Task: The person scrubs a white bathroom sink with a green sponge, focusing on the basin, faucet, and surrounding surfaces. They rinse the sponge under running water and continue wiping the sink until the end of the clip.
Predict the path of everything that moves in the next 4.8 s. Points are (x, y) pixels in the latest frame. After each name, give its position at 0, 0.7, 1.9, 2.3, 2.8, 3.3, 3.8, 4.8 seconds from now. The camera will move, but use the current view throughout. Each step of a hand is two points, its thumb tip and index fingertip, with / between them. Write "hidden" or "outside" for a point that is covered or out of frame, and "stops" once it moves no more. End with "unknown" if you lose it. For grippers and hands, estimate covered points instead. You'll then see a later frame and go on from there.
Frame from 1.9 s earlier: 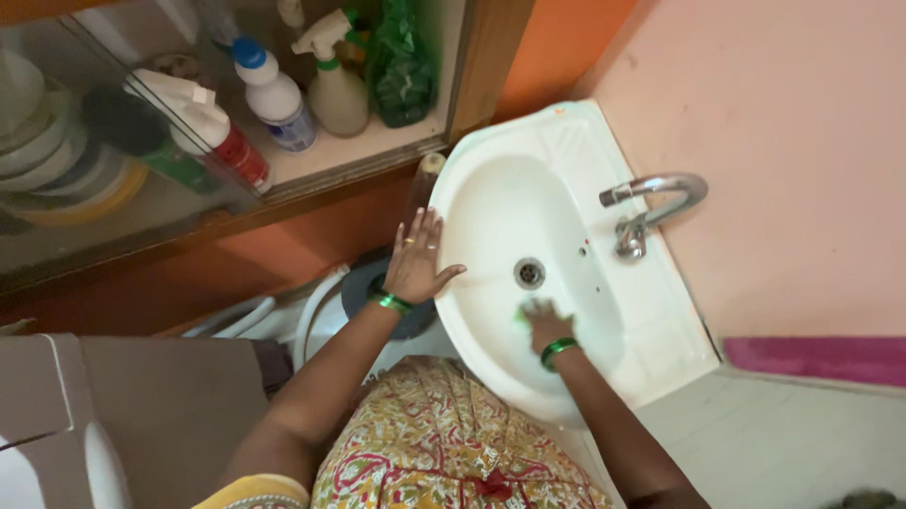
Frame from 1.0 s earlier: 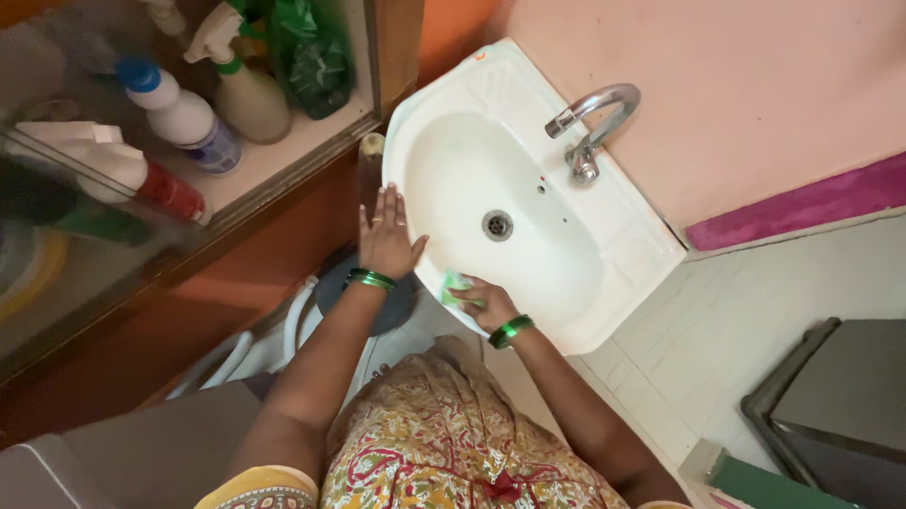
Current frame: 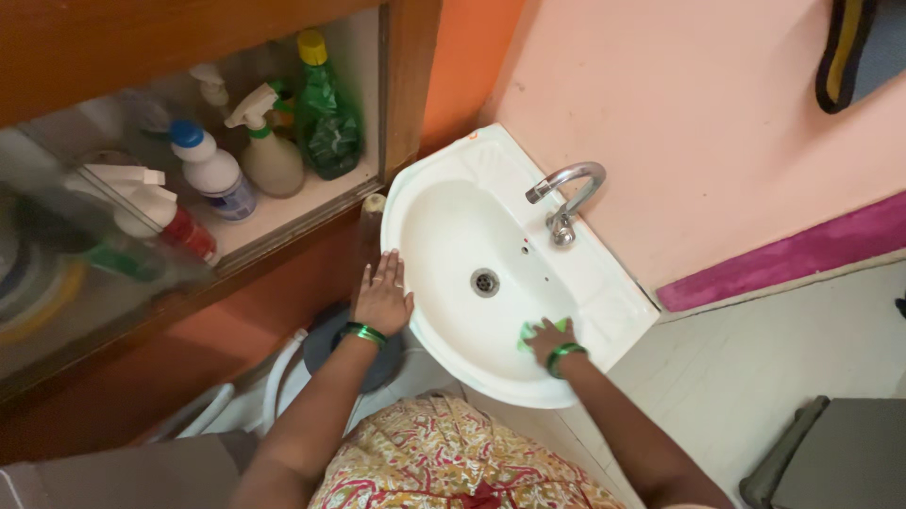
green sponge: (535, 334) (504, 301) (423, 288) (441, 264) (455, 258) (488, 194) (529, 217) (512, 205)
left hand: (410, 295)/(397, 260) (409, 295)/(392, 255) (412, 291)/(396, 245) (412, 287)/(396, 241) (409, 279)/(393, 233) (401, 275)/(386, 229) (460, 216)/(436, 172) (473, 240)/(466, 209)
right hand: (538, 355)/(523, 342) (502, 311)/(495, 300) (441, 318)/(424, 286) (442, 302)/(434, 262) (451, 292)/(451, 259) (468, 220)/(484, 191) (499, 243)/(526, 225) (491, 232)/(518, 197)

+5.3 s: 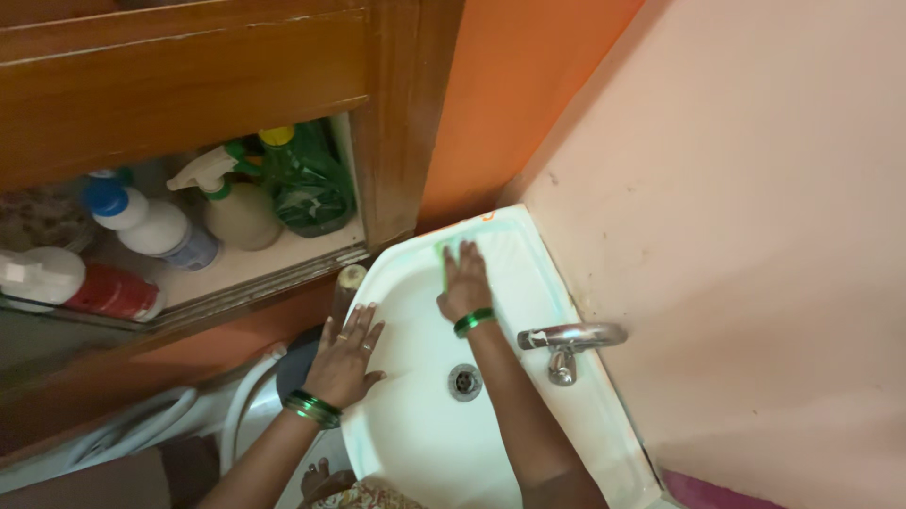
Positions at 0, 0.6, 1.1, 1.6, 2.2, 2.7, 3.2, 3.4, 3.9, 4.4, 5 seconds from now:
green sponge: (452, 260) (535, 304) (465, 244) (520, 305) (585, 363) (565, 342) (603, 351) (601, 314) (600, 308) (525, 324) (612, 308)
left hand: (381, 377)/(380, 320) (371, 370)/(375, 322) (367, 373)/(373, 321) (364, 372)/(369, 322) (367, 377)/(367, 335) (372, 373)/(369, 335) (370, 376)/(371, 337) (370, 376)/(369, 338) (372, 375)/(370, 349) stops
right hand: (445, 293)/(452, 247) (503, 328)/(544, 297) (433, 282)/(465, 232) (494, 334)/(524, 305) (573, 369)/(595, 350) (553, 339)/(558, 328) (601, 339)/(609, 329) (565, 328)/(584, 310) (632, 288)/(611, 288) (497, 345)/(522, 325) (578, 301)/(595, 293)

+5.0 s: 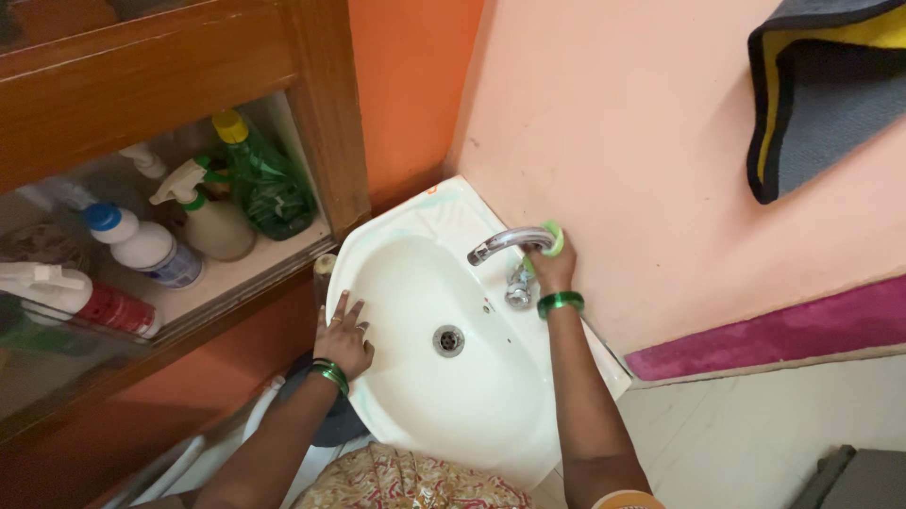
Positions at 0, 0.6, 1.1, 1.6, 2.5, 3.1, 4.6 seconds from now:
green sponge: (551, 239) (536, 257) (473, 244) (530, 272) (542, 291) (545, 303) (427, 415)
right hand: (523, 241)/(534, 231) (513, 247)/(533, 239) (468, 250)/(466, 242) (511, 259)/(525, 254) (537, 304)/(552, 279) (530, 328)/(529, 310) (441, 432)/(423, 409)

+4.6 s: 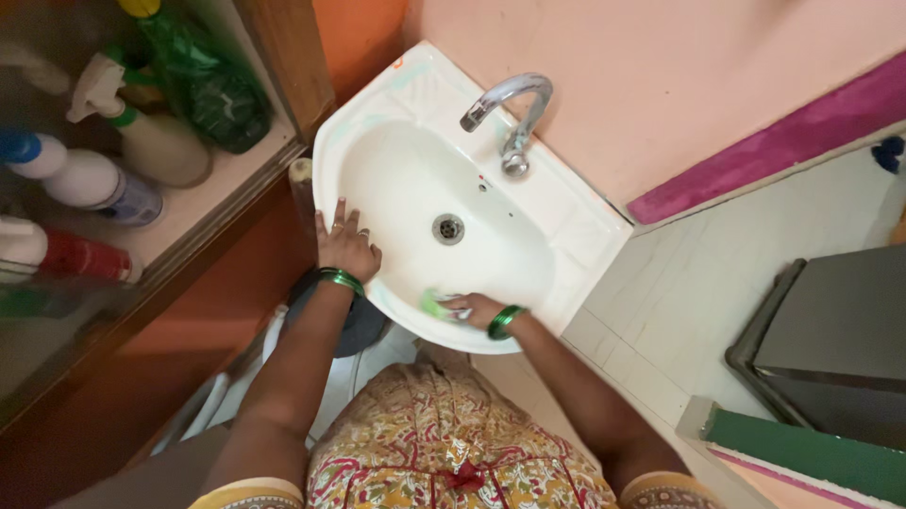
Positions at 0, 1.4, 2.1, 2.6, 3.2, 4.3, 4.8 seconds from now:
green sponge: (439, 305) (476, 250) (423, 283) (408, 271) (452, 260) (432, 202) (408, 174)
left hand: (373, 247)/(362, 233) (388, 250)/(368, 237) (376, 247)/(348, 209) (369, 253)/(336, 210) stops
right hand: (456, 317)/(435, 301) (479, 288)/(455, 260) (434, 300)/(420, 279) (424, 296)/(408, 274) (468, 294)/(454, 275) (430, 228)/(424, 203) (405, 195)/(399, 171)

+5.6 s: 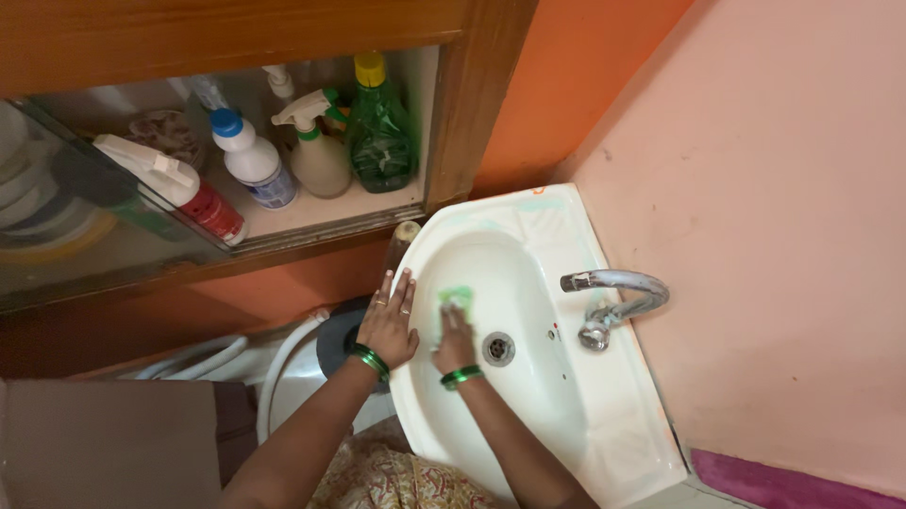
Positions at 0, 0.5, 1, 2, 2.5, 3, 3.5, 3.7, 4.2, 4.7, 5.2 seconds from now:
green sponge: (454, 301) (537, 291) (563, 263) (475, 239) (475, 236) (536, 232) (502, 230) (557, 239) (553, 238) (550, 237) (482, 241)
left hand: (413, 331)/(408, 279) (417, 337)/(412, 286) (413, 335)/(410, 280) (418, 328)/(416, 272) (418, 328)/(414, 270) (416, 327)/(412, 271) (417, 327)/(414, 271) (416, 326)/(413, 269) (416, 323)/(415, 272) (425, 313)/(423, 258) (441, 315)/(449, 271)
right hand: (435, 344)/(446, 300) (517, 328)/(531, 300) (523, 274)/(576, 255) (471, 278)/(465, 241) (466, 272)/(460, 222) (512, 262)/(521, 220) (491, 267)/(489, 222) (530, 266)/(549, 224) (539, 288)/(573, 279) (504, 254)/(557, 223) (478, 273)/(476, 227)

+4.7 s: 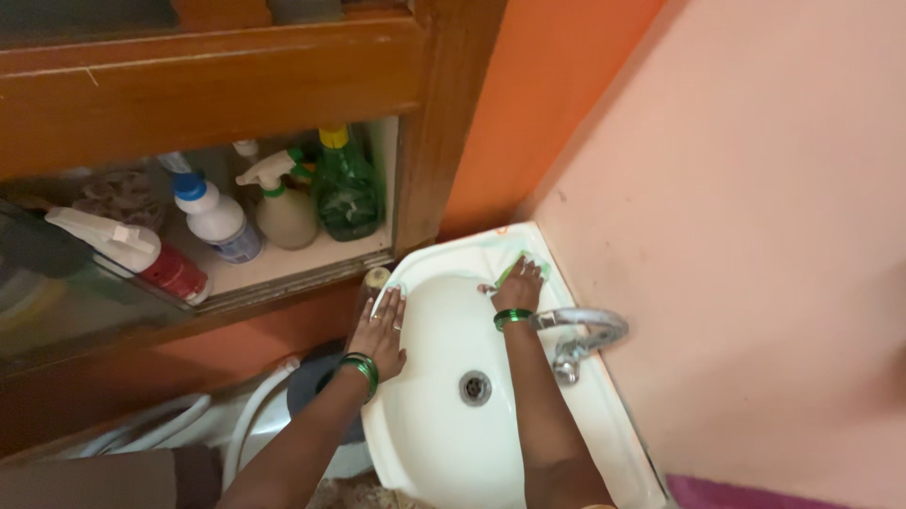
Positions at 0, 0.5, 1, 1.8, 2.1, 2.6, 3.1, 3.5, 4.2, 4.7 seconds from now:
green sponge: (521, 269) (456, 276) (411, 299) (436, 461) (513, 448) (514, 471) (495, 442) (448, 456) (582, 391) (567, 353)
left hand: (404, 351)/(399, 297) (420, 352)/(426, 307) (398, 408)/(389, 364) (428, 460)/(417, 424) (422, 450)/(413, 417) (415, 414)/(408, 388) (414, 407)/(413, 391) (413, 405)/(412, 389) (392, 374)/(396, 357) (392, 373)/(394, 360)
right hand: (478, 287)/(527, 255) (454, 308)/(450, 263) (410, 338)/(395, 294) (442, 477)/(433, 451) (502, 473)/(497, 465) (522, 494)/(505, 474) (501, 465)/(487, 446) (459, 481)/(441, 447) (571, 407)/(587, 386) (553, 365)/(575, 349)

